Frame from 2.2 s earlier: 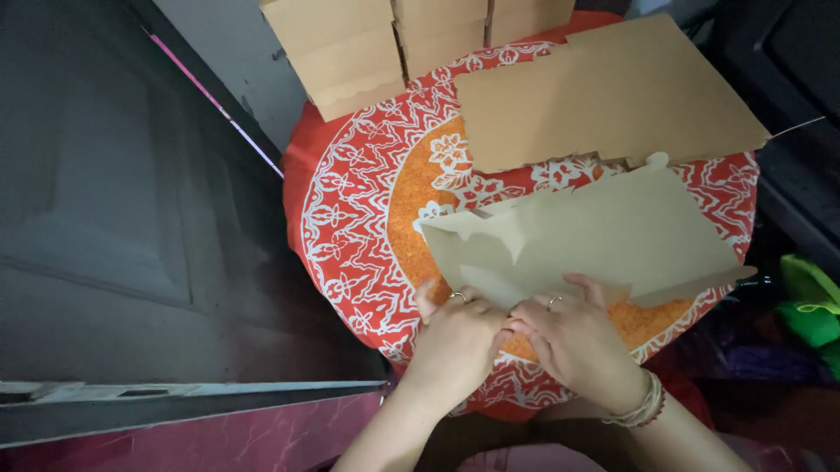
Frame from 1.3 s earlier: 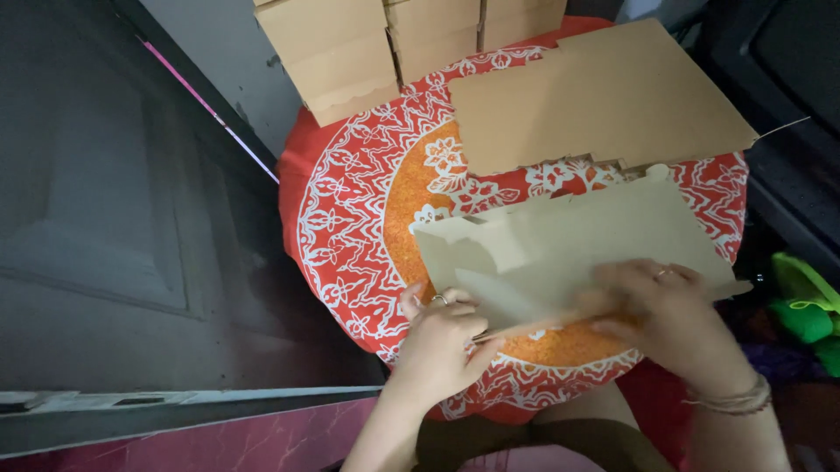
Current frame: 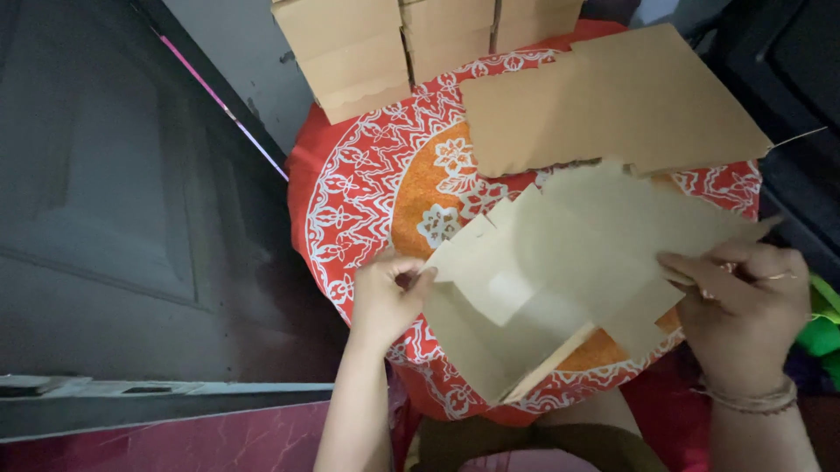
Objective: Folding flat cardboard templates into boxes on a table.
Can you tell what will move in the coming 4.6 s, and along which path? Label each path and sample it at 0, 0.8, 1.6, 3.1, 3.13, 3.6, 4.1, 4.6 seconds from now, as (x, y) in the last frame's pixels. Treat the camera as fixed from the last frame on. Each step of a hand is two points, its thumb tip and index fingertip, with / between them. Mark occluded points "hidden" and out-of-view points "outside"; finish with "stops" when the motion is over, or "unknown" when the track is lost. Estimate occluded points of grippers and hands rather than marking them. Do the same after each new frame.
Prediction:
cardboard box template with scalloped lid: (577, 269) (542, 228) stops
left hand: (431, 269)/(421, 289) (520, 317)/(503, 283) (528, 313)/(508, 302) (543, 322)/(517, 307) (544, 322)/(516, 308) (546, 327)/(515, 318) stops
right hand: (720, 269)/(669, 252) (531, 351)/(546, 313) (554, 338)/(538, 308) (570, 328)/(554, 309) (570, 328)/(554, 309) (561, 333)/(551, 312) stops

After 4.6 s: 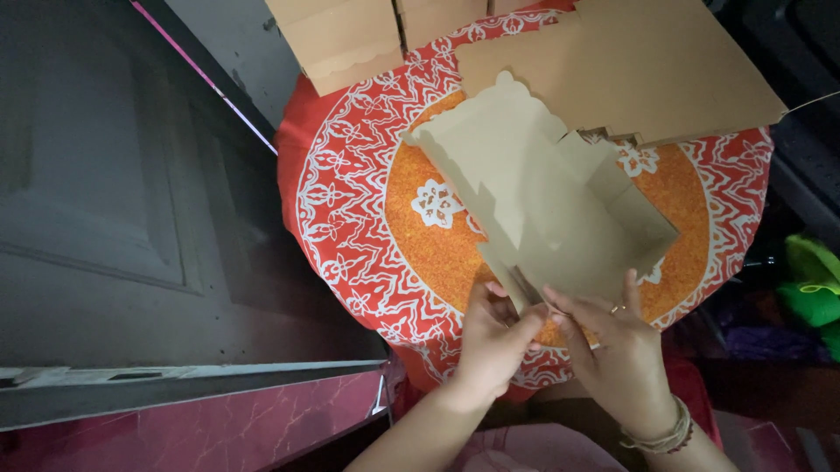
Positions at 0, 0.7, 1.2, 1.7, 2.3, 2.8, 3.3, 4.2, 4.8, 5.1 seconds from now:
cardboard box template with scalloped lid: (545, 199) (541, 199) (543, 197) (542, 197) (543, 197) (540, 198) (538, 201) (516, 210) (496, 223) (501, 227)
left hand: (542, 306)/(513, 295) (545, 309)/(521, 295) (542, 303)/(518, 293) (544, 300)/(522, 293) (539, 308)/(518, 298) (546, 311)/(502, 279) (549, 327)/(536, 314) (540, 351)/(537, 312) (484, 305)/(484, 288) (480, 293)/(482, 298)
right hand: (560, 317)/(546, 293) (555, 316)/(549, 295) (562, 314)/(548, 294) (564, 313)/(548, 292) (562, 317)/(548, 302) (558, 338)/(537, 306) (553, 321)/(550, 327) (649, 211)/(631, 203) (566, 308)/(544, 264) (584, 288)/(568, 287)

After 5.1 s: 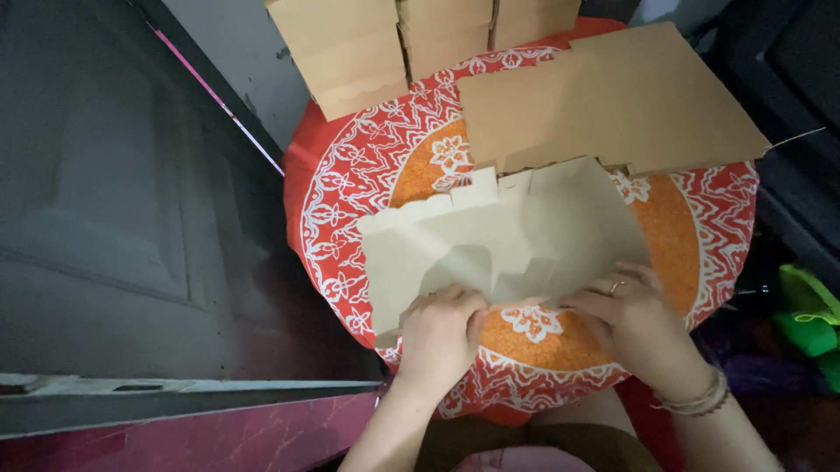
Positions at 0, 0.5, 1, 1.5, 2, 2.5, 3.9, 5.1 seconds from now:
cardboard box template with scalloped lid: (499, 249) (514, 243) (523, 235) (520, 232) (521, 231) (519, 234) (513, 243) (511, 245)
left hand: (478, 313)/(479, 317) (530, 296)/(522, 297) (553, 291)/(548, 291) (553, 286)/(550, 288) (536, 299)/(544, 298) (549, 293)/(547, 292) (558, 303)/(556, 304) (555, 306)/(547, 313)
right hand: (579, 310)/(564, 308) (560, 306)/(558, 304) (564, 308)/(570, 317) (563, 314)/(567, 329) (565, 304)/(561, 314) (567, 317)/(559, 304) (571, 306)/(572, 316) (566, 304)/(566, 299)

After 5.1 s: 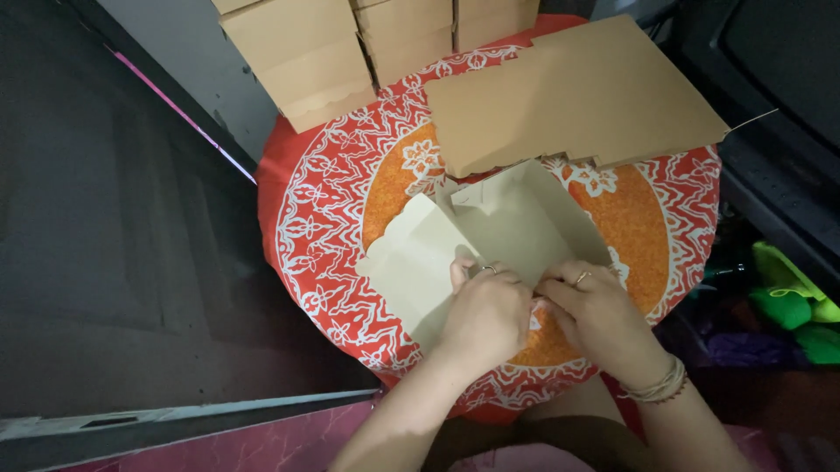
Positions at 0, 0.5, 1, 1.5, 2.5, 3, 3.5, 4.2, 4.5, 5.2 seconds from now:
cardboard box template with scalloped lid: (483, 246) (467, 268) (526, 275) (519, 253) (510, 234) (511, 234) (505, 226) (496, 222) stops
left hand: (530, 304)/(524, 311) (545, 338)/(517, 329) (418, 291)/(460, 256) (475, 298)/(470, 298) (488, 307)/(500, 311) (497, 298)/(510, 300) (509, 286)/(512, 274) (500, 283)/(510, 284) stops
right hand: (540, 301)/(540, 296) (551, 316)/(530, 317) (604, 236)/(593, 253) (538, 276)/(520, 257) (515, 287)/(508, 283) (519, 307)/(518, 297) (523, 302)/(525, 305) (512, 295)/(516, 291) (516, 296)/(513, 294) (513, 297)/(509, 302)

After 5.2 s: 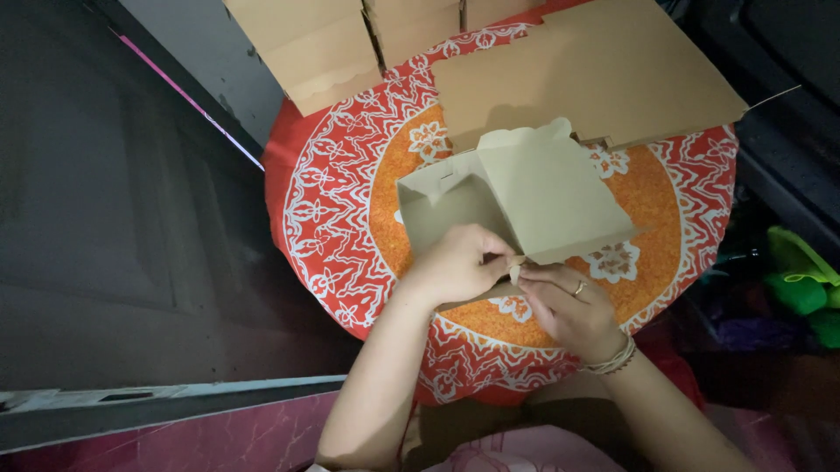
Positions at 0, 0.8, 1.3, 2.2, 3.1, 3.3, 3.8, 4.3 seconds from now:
cardboard box template with scalloped lid: (505, 207) (503, 205) (502, 204) (499, 210) (485, 197) (484, 193) (489, 196) (494, 196)
left hand: (509, 265)/(519, 264) (520, 277)/(526, 262) (519, 275)/(533, 261) (517, 275)/(528, 253) (512, 252)/(525, 241) (510, 249)/(523, 241) (513, 260)/(523, 246) (510, 260)/(521, 257)
right hand: (522, 280)/(517, 286) (534, 276)/(523, 272) (536, 274)/(522, 272) (533, 271)/(524, 277) (537, 252)/(528, 257) (536, 258)/(525, 253) (538, 257)/(526, 252) (546, 259)/(544, 252)

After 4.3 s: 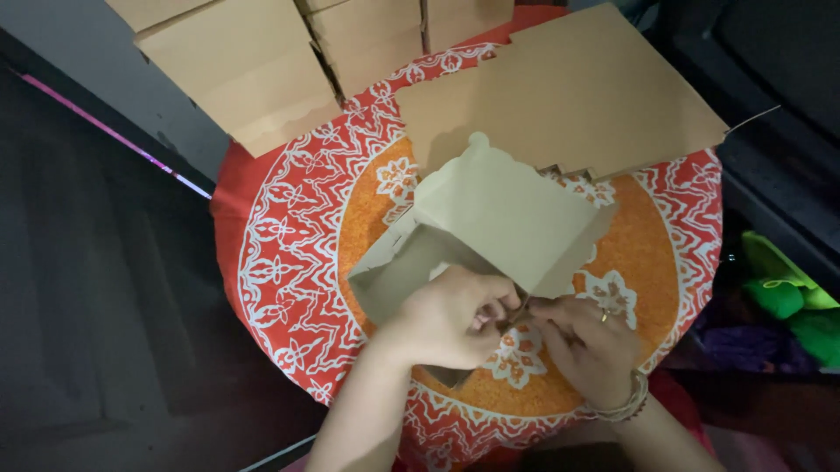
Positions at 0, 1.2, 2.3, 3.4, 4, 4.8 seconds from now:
cardboard box template with scalloped lid: (475, 252) (465, 256) (468, 257) (419, 271) (433, 242) (431, 244)
left hand: (501, 330)/(513, 324) (498, 326)/(482, 331) (500, 335)/(488, 335) (417, 334)/(424, 342) (502, 316)/(505, 314) (508, 331)/(516, 315)
right hand: (539, 317)/(537, 311) (536, 315)/(541, 320) (540, 310)/(546, 326) (549, 306)/(559, 272) (539, 289)/(536, 292) (537, 301)/(537, 295)

